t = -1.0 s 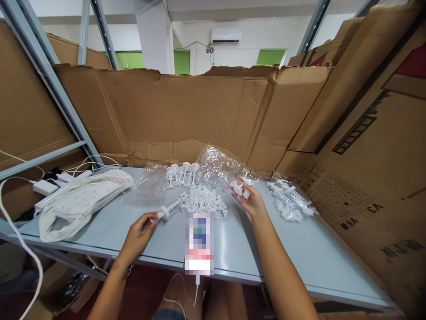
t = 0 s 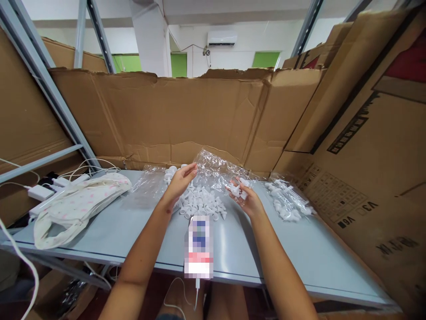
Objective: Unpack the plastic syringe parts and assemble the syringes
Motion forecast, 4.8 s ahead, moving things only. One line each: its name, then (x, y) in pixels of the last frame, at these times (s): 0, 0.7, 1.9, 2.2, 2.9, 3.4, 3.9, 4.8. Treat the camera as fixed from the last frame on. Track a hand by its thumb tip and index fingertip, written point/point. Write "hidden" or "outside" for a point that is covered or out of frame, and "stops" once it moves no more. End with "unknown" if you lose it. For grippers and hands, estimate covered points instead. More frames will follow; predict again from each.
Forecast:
clear plastic parts bag: (221, 173) (218, 181) (224, 180) (227, 174) (232, 180) (235, 180) (237, 179) (242, 176)
left hand: (198, 171)/(198, 163) (196, 180)/(195, 181) (195, 179)/(202, 176) (197, 177)/(205, 175) (209, 188)/(215, 182) (204, 202)/(219, 195) (204, 201)/(210, 196) (209, 194)/(212, 190)
right hand: (239, 185)/(238, 179) (233, 188)/(232, 181) (247, 187)/(239, 181) (251, 188)/(245, 182) (225, 190)/(225, 176) (227, 189)/(229, 176) (231, 187)/(231, 176) (239, 185)/(239, 175)

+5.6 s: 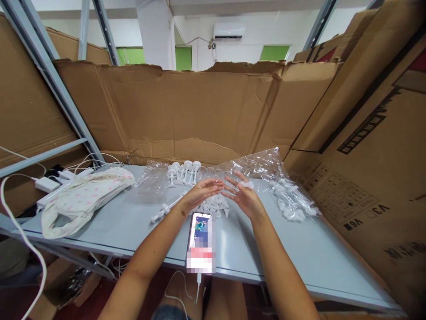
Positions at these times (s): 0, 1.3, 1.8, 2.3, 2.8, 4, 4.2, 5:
clear plastic parts bag: (246, 172) (247, 169) (253, 174) (249, 173) (224, 179) (220, 208) (220, 211) (222, 216)
left hand: (218, 188)/(221, 183) (208, 194)/(217, 191) (207, 196)/(213, 194) (205, 175)/(206, 171) (212, 184)/(210, 180) (212, 180)/(208, 183) (208, 179)/(206, 183) (209, 177)/(210, 180)
right hand: (239, 184)/(237, 171) (240, 182)/(240, 171) (251, 179)/(253, 170) (250, 180)/(248, 170) (231, 190)/(221, 183) (232, 184)/(230, 188) stops

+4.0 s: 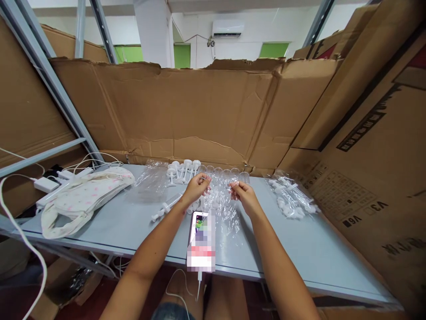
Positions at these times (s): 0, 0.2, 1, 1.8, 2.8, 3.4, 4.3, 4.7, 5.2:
clear plastic parts bag: (220, 206) (221, 210) (222, 215) (225, 174) (228, 165) (215, 175) (217, 168) (219, 162) (218, 160)
left hand: (212, 179)/(208, 182) (208, 178)/(206, 181) (209, 176)/(210, 179) (208, 188)/(205, 189) (208, 186)/(208, 188) (205, 182)/(204, 181) (200, 183)/(196, 174) (200, 184)/(199, 181) (202, 182)/(201, 181)
right hand: (232, 183)/(230, 186) (231, 184)/(230, 188) (232, 182)/(230, 187) (236, 180)/(230, 178) (234, 181)/(229, 180) (231, 187)/(230, 171) (221, 190)/(219, 183) stops

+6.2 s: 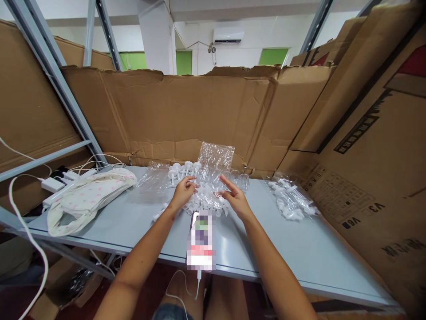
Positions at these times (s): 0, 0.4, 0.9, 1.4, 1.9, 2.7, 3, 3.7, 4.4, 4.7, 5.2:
clear plastic syringe with white plunger: (165, 210) (165, 210) (165, 210) (165, 210) (172, 206) (191, 181) (199, 170) (233, 180) stops
clear plastic parts bag: (214, 169) (189, 158) (152, 180) stops
left hand: (197, 186)/(197, 180) (172, 172)/(174, 171) (136, 182)/(134, 177) (143, 188)/(146, 182) (173, 198)/(174, 193) (191, 192)/(203, 188) (212, 190)/(220, 190) (216, 197)/(214, 192) (214, 197)/(209, 204) (216, 196)/(208, 207) (215, 195)/(210, 195)
right hand: (222, 191)/(222, 175) (226, 188)/(226, 174) (225, 188)/(224, 175) (224, 189)/(222, 177) (224, 189)/(221, 180) (223, 190)/(218, 180) (219, 193)/(214, 185) (222, 191)/(221, 186) (229, 185)/(223, 189) (228, 185)/(224, 188) (226, 187)/(224, 185)

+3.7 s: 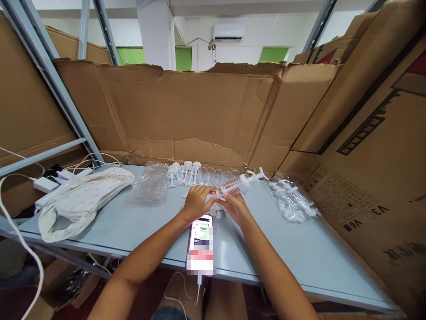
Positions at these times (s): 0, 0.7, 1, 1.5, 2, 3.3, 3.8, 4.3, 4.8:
clear plastic syringe with white plunger: (238, 185) (235, 186) (236, 186) (235, 186) (231, 187) (231, 187) (230, 187) (233, 189) (238, 187)
left hand: (216, 198)/(215, 193) (214, 199)/(209, 205) (216, 198)/(208, 209) (215, 197)/(210, 196) (216, 202)/(211, 198) (211, 192)/(212, 208) (211, 197)/(210, 192) (209, 190)/(212, 210) (191, 191)/(189, 188)
right hand: (223, 193)/(221, 188) (230, 187)/(224, 191) (229, 187)/(225, 190) (227, 188)/(224, 187) (224, 189)/(222, 191) (225, 193)/(223, 186) (223, 193)/(225, 184) (226, 200)/(225, 186) (228, 193)/(226, 183)

